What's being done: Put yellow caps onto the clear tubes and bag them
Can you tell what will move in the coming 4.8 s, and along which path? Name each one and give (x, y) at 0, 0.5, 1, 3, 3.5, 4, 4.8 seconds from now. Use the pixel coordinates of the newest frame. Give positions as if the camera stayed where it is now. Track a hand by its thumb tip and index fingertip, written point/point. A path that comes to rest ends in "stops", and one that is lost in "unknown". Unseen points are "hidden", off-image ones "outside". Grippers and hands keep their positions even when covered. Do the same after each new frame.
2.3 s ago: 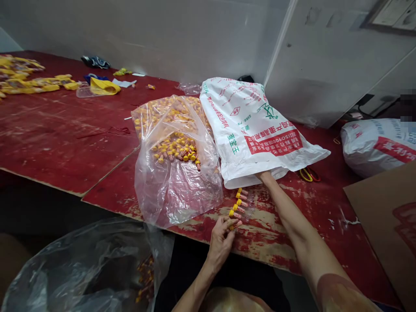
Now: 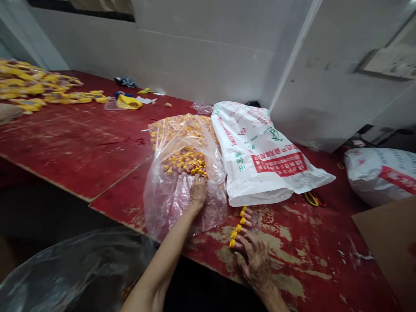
left hand: (205, 183)/(209, 181) (203, 194)/(199, 189) (230, 226)/(227, 222) outside outside outside unknown
right hand: (242, 252)/(240, 239) (259, 185)/(261, 181) (258, 240)/(251, 226) unknown

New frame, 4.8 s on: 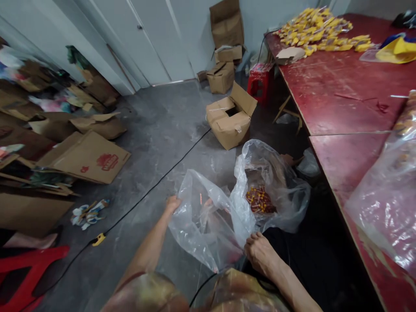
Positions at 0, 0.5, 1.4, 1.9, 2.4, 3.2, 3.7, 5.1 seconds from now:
clear plastic bag: (207, 221) (200, 218) (200, 225) hidden hidden hidden hidden hidden
left hand: (184, 194)/(178, 194) (165, 205)/(168, 208) unknown
right hand: (248, 251)/(248, 254) (247, 244)/(246, 247) (250, 248)/(253, 249) (290, 254)/(291, 249) outside outside unknown

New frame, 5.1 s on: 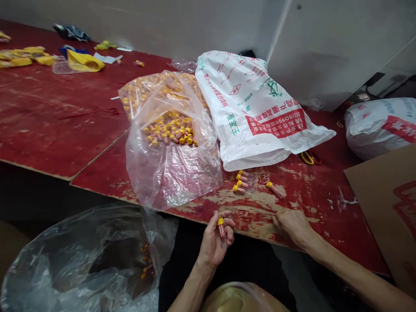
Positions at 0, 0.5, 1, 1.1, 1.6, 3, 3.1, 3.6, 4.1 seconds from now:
clear tube with yellow cap: hidden (249, 224) (238, 241) (238, 240) (242, 237) hidden hidden hidden hidden
clear tube with yellow cap: (222, 231) (233, 232) (231, 240) (232, 238) (235, 235) hidden hidden hidden hidden
clear tube with yellow cap: (275, 190) (275, 190) (271, 192) (272, 207) hidden hidden hidden hidden hidden
clear tube with yellow cap: (240, 191) (240, 191) (240, 191) (240, 191) (240, 191) (269, 212) (276, 219) (271, 221) (230, 237)
left hand: (218, 211)/(230, 213) (243, 226)/(243, 217) (241, 229)/(240, 221) (242, 230)/(242, 223) (244, 224)/(244, 219) (128, 249)/(122, 249) (136, 243)/(130, 238) (249, 229)/(251, 232) (225, 225)/(228, 221)
right hand: (276, 218)/(280, 226) (257, 224)/(252, 225) (272, 195)/(271, 194) (273, 206)/(277, 211) (272, 210)/(275, 215) (268, 209)/(270, 214) (275, 212)/(278, 218) (270, 215)/(270, 222) (244, 189)/(244, 185)

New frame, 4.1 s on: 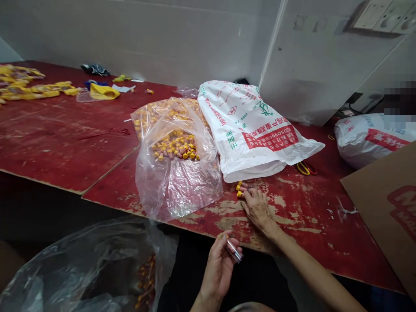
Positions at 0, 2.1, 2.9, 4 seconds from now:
clear tube with yellow cap: (243, 195) (232, 248) (227, 246) (227, 249)
clear tube with yellow cap: (243, 189) (243, 189) (249, 201) (231, 242)
right hand: (245, 199)/(244, 196) (265, 216)/(267, 223) (246, 198)/(243, 197) (262, 214)/(261, 219)

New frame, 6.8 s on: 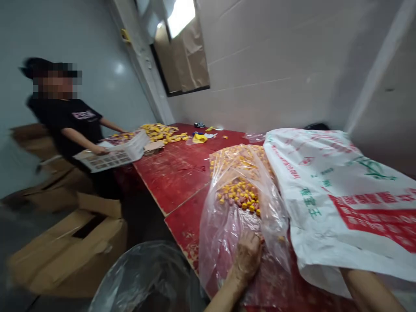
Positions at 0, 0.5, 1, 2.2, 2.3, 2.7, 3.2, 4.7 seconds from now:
left hand: (259, 243)/(263, 247) (261, 248)/(260, 247) (259, 246)/(262, 247) outside outside outside outside unknown

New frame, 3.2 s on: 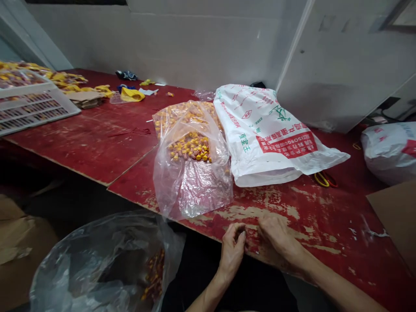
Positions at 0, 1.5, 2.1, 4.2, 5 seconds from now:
clear tube with yellow cap: hidden hidden (260, 223) (254, 201) (254, 201)
right hand: (260, 225)/(262, 233) (269, 176)/(271, 174) (267, 223)/(271, 217) (262, 167)/(259, 165) (261, 214)/(264, 199)

